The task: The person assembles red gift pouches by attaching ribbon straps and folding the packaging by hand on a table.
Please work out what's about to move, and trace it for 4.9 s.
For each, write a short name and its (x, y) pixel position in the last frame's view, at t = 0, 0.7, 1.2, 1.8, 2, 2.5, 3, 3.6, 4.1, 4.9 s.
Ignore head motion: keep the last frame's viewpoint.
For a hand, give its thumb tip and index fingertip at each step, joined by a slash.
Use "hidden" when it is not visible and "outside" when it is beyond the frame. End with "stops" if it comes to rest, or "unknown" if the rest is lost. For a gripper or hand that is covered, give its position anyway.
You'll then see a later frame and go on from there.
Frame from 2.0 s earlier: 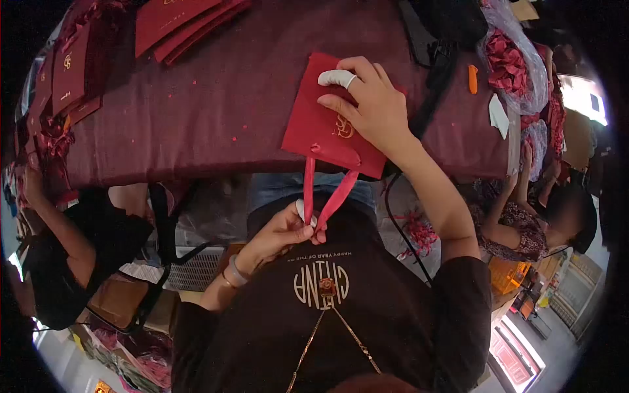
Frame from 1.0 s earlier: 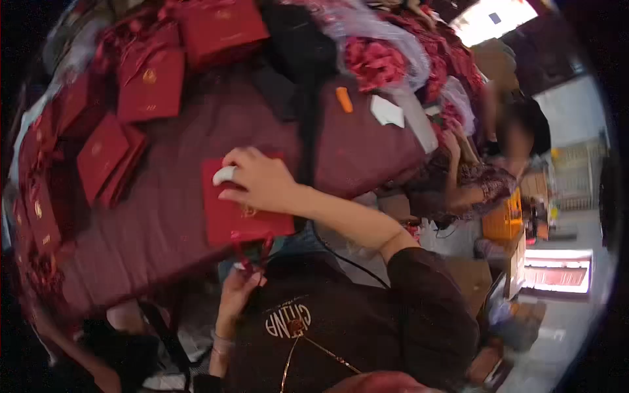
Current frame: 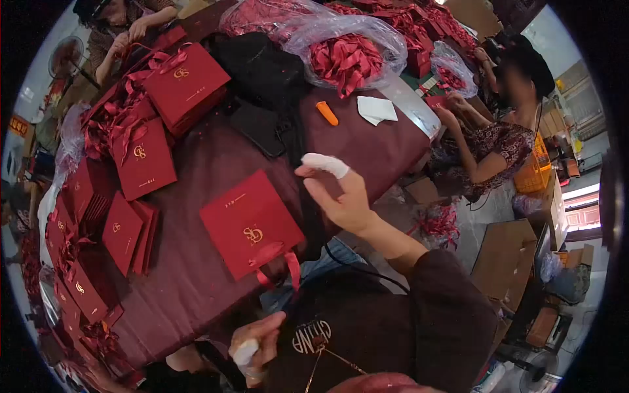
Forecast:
red paper gift bag with gold logo and ribbon handle: (252, 223) (254, 216) (204, 215) (226, 249) (224, 246) (244, 229) (236, 233) (224, 246) stops
red satin ribbon strap: hidden (347, 61) (494, 49) hidden hidden hidden hidden hidden (231, 259) (245, 257)
left hand: (272, 327)/(272, 321) (248, 278)/(249, 249) (164, 268)/(140, 253) (213, 302)/(188, 299) (219, 271)/(192, 264) (243, 272)/(212, 261) (237, 278)/(210, 264) stops
right hand: (309, 183)/(307, 161) (341, 66)/(339, 56) unknown

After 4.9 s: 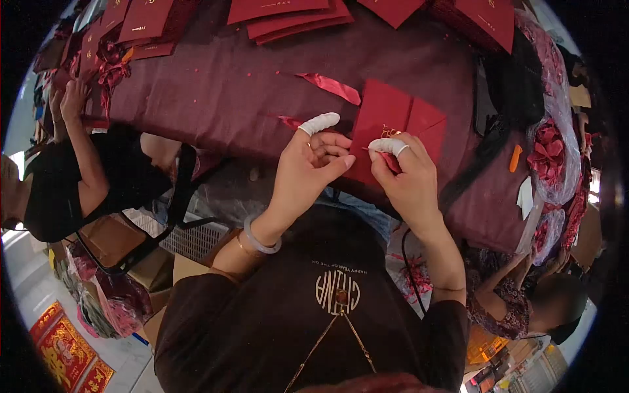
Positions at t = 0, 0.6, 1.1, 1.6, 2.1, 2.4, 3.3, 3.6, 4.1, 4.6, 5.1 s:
red satin ribbon strap: (389, 161) (394, 163) (396, 162) (399, 161) (401, 160) hidden hidden hidden hidden (415, 161) (382, 155)
right hand: (376, 155)/(378, 147) (376, 155)/(380, 145) (370, 149)/(372, 141) (370, 148)/(372, 139) (398, 143)/(396, 133) (375, 152)/(377, 143) (368, 153)/(370, 145) (370, 154)/(372, 146) (371, 152)/(371, 143) (418, 145)/(420, 132) (382, 159)/(383, 149)

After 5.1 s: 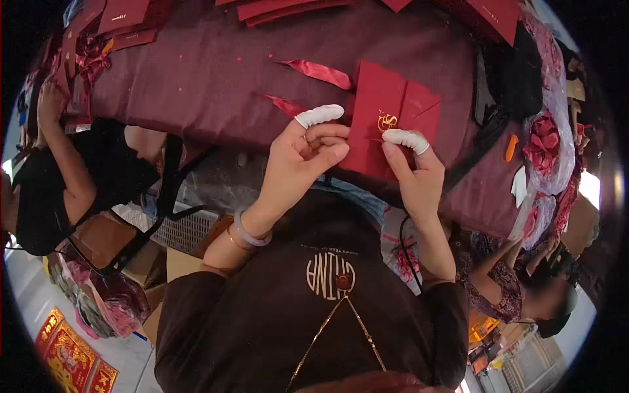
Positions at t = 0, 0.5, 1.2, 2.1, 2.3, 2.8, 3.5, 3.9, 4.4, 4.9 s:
red satin ribbon strap: (387, 143) (390, 144) (394, 145) (363, 136) (373, 140) (399, 151) (387, 146) (394, 148) (358, 139) (377, 140)
right hand: (388, 147)/(388, 136) (369, 148)/(373, 139) (380, 137)/(384, 130) (366, 142)/(368, 131) (363, 142)/(364, 133) (376, 147)/(378, 136) (372, 144)/(373, 134) (375, 143)/(376, 133) (362, 140)/(370, 132) (366, 142)/(366, 135)

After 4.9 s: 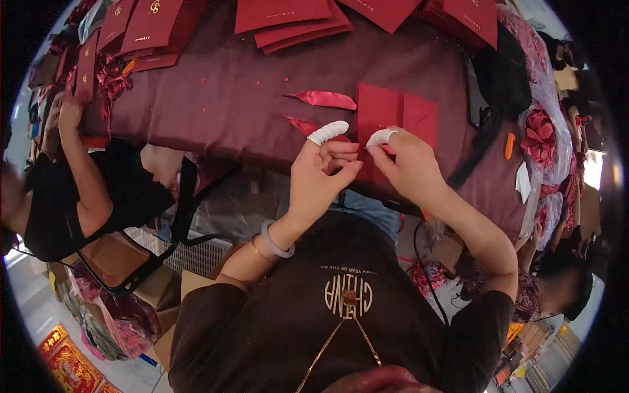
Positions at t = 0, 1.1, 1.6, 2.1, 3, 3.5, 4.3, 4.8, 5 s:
red paper gift bag with gold logo and ribbon handle: (395, 131) (405, 132) (413, 135) (409, 131) (446, 144) (375, 130) (379, 128) (378, 125) (376, 123)
red satin ribbon strap: (386, 149) (480, 189) (430, 179) (401, 154) hidden hidden (364, 142) (369, 151) (366, 150)
left hand: (358, 167)/(342, 125) (346, 148)/(338, 110) (357, 156)/(346, 116) (371, 165)/(357, 115) (452, 247)/(487, 225) (341, 166)/(314, 124) (330, 158)/(320, 124) (339, 161)/(323, 124) (342, 163)/(323, 125)
right hand: (377, 152)/(376, 146) (469, 193)/(478, 180) (429, 183)/(437, 172) (399, 158)/(403, 150) (464, 168)/(463, 157) (384, 159)/(386, 152) (367, 146)/(372, 136) (358, 150)/(362, 143) (355, 148)/(359, 141)

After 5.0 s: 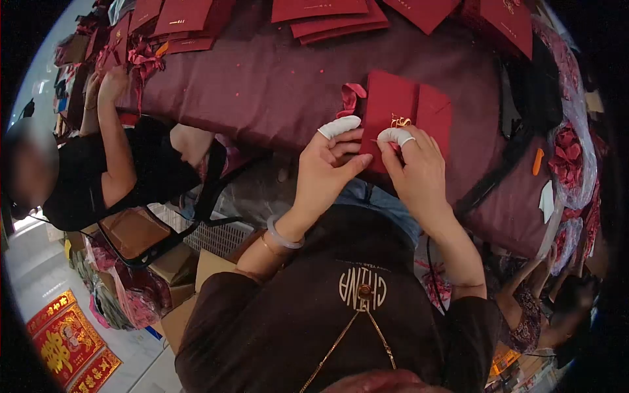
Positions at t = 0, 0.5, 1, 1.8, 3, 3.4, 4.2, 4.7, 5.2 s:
red paper gift bag with gold logo and ribbon handle: (406, 122) (403, 122) (401, 128) (406, 129) (411, 128) (417, 132) stops
red satin ribbon strap: (394, 147) (429, 213) (427, 203) (432, 209) (383, 157) hidden hidden hidden (447, 158)
left hand: (369, 158)/(353, 119) (369, 161)/(352, 119) (366, 157)/(349, 117) (360, 155)/(352, 124) (363, 153)/(353, 116) (364, 154)/(354, 120) (360, 139)/(349, 114) (367, 155)/(355, 118) (352, 145)/(347, 109)
right hand: (383, 145)/(387, 138) (382, 152)/(379, 141) (397, 138)/(396, 129) (393, 142)/(393, 133) (389, 162)/(395, 154) (388, 175)/(391, 164) (389, 174)/(393, 161) (393, 145)/(399, 138) (426, 147)/(429, 134)

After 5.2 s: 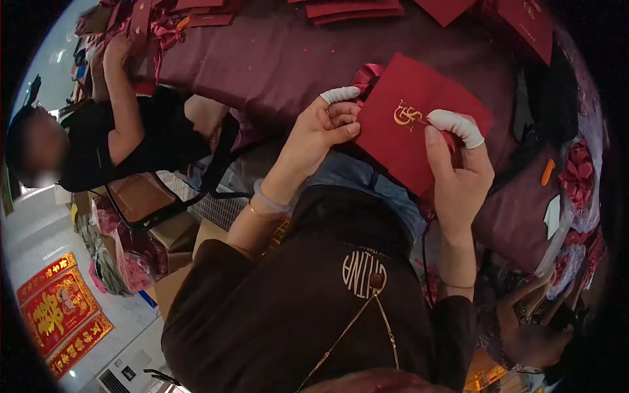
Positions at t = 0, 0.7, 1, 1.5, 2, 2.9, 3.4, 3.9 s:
red paper gift bag with gold logo and ribbon handle: (419, 122) (414, 118) (411, 111) (410, 108) (413, 108) (421, 114) (449, 120) (479, 146)
red satin ribbon strap: (447, 145) (429, 135) (410, 135) (423, 215) (427, 195) (437, 219) (440, 213) (460, 224)
left hand: (356, 125)/(355, 90) (362, 125)/(359, 94) (368, 129)/(362, 94) (372, 138)/(363, 95) (372, 137)/(360, 94) (376, 135)/(360, 94) (390, 129)/(393, 98) (429, 148)/(443, 123)
right hand: (426, 132)/(431, 118) (413, 124)/(415, 114) (393, 130)/(397, 120) (390, 131)/(391, 124) (388, 131)/(392, 123) (390, 140)/(390, 129) (414, 137)/(417, 130) (449, 164)/(456, 159)

